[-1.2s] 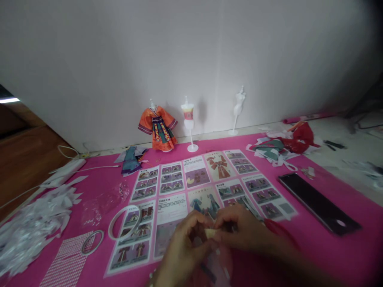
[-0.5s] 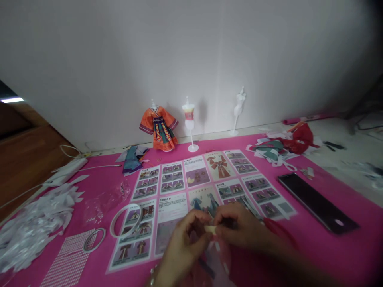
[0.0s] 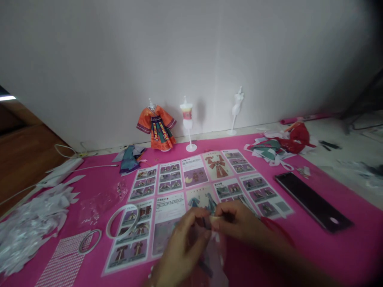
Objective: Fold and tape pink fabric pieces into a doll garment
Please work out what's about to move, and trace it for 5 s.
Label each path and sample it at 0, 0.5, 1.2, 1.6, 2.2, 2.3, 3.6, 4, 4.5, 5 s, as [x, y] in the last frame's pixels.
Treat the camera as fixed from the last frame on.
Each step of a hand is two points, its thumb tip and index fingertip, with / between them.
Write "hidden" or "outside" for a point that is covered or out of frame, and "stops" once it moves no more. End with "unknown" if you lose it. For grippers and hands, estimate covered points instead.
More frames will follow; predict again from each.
pink fabric garment piece with yellow trim: [214, 244] [212, 235] [212, 229] [213, 224] [203, 230] [203, 231] [213, 246] [214, 248] [213, 243] [212, 241]
left hand: [208, 231]/[210, 216] [202, 223]/[202, 226] [199, 223]/[201, 225] [217, 228]/[216, 240] [203, 217]/[201, 224] [203, 216]/[201, 224] [209, 235]/[210, 240] [209, 239]/[208, 245] [208, 234]/[207, 242] [210, 233]/[211, 241]
right hand: [213, 225]/[219, 230] [216, 206]/[223, 214] [218, 200]/[221, 207] [216, 204]/[221, 212] [217, 206]/[224, 218] [217, 207]/[224, 218] [218, 231]/[216, 231] [215, 233]/[217, 236] [215, 229]/[214, 227] [213, 231]/[215, 233]

